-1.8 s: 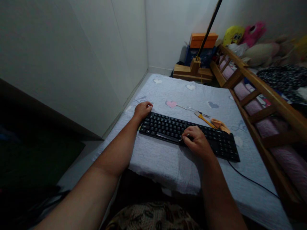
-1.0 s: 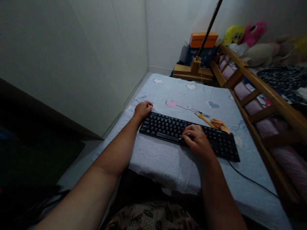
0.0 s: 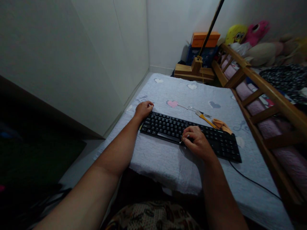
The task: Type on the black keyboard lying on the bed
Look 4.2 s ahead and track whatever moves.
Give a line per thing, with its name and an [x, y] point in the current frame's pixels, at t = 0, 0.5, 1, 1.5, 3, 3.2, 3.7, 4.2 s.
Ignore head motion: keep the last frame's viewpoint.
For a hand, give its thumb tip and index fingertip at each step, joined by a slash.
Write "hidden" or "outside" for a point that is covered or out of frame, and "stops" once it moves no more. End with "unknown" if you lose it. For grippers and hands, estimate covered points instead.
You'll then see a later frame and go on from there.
small thin cleaning tool with a white tip: [184, 141] [184, 141] [182, 140] [175, 139] [164, 137] [165, 137] [172, 138] [178, 141]
right hand: [184, 138]/[183, 143] [184, 138]/[183, 143] [182, 138]/[182, 143] [177, 138]/[174, 141] [164, 137]/[161, 138] [166, 137]/[163, 138] [173, 138]/[170, 140] [180, 139]/[177, 143]

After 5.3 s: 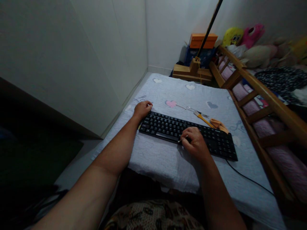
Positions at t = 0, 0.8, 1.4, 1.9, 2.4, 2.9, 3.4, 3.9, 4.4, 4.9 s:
small thin cleaning tool with a white tip: [182, 140] [183, 136] [186, 137] [185, 137] [189, 138] [189, 142] [189, 139] [189, 141] [188, 143] [183, 141]
right hand: [183, 138]/[182, 141] [184, 135]/[182, 138] [188, 136]/[186, 139] [187, 136]/[185, 139] [191, 137]/[189, 140] [190, 140]/[189, 144] [190, 137]/[189, 140] [191, 139]/[189, 144] [189, 140]/[188, 145] [185, 140]/[183, 144]

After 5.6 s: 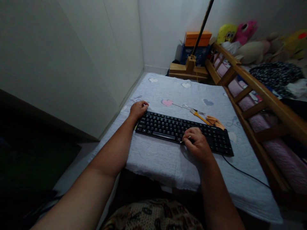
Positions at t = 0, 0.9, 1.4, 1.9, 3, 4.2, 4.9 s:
right hand: [185, 138]/[184, 143] [181, 138]/[178, 141] [181, 136]/[178, 138] [181, 138]/[178, 142] [184, 135]/[181, 138] [187, 136]/[185, 139] [186, 136]/[184, 139]

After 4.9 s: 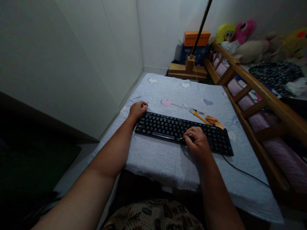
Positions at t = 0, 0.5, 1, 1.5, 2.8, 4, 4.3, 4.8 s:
small thin cleaning tool with a white tip: [185, 137] [184, 140] [181, 139] [179, 139] [179, 138] [182, 136] [184, 137] [181, 135]

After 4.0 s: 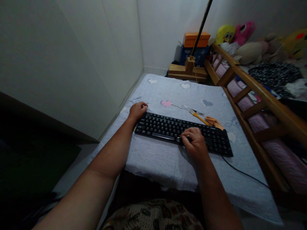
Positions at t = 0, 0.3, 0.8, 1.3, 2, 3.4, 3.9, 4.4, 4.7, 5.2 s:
small thin cleaning tool with a white tip: [181, 137] [184, 137] [181, 136] [184, 138] [185, 139] [180, 142] [183, 143] [185, 140] stops

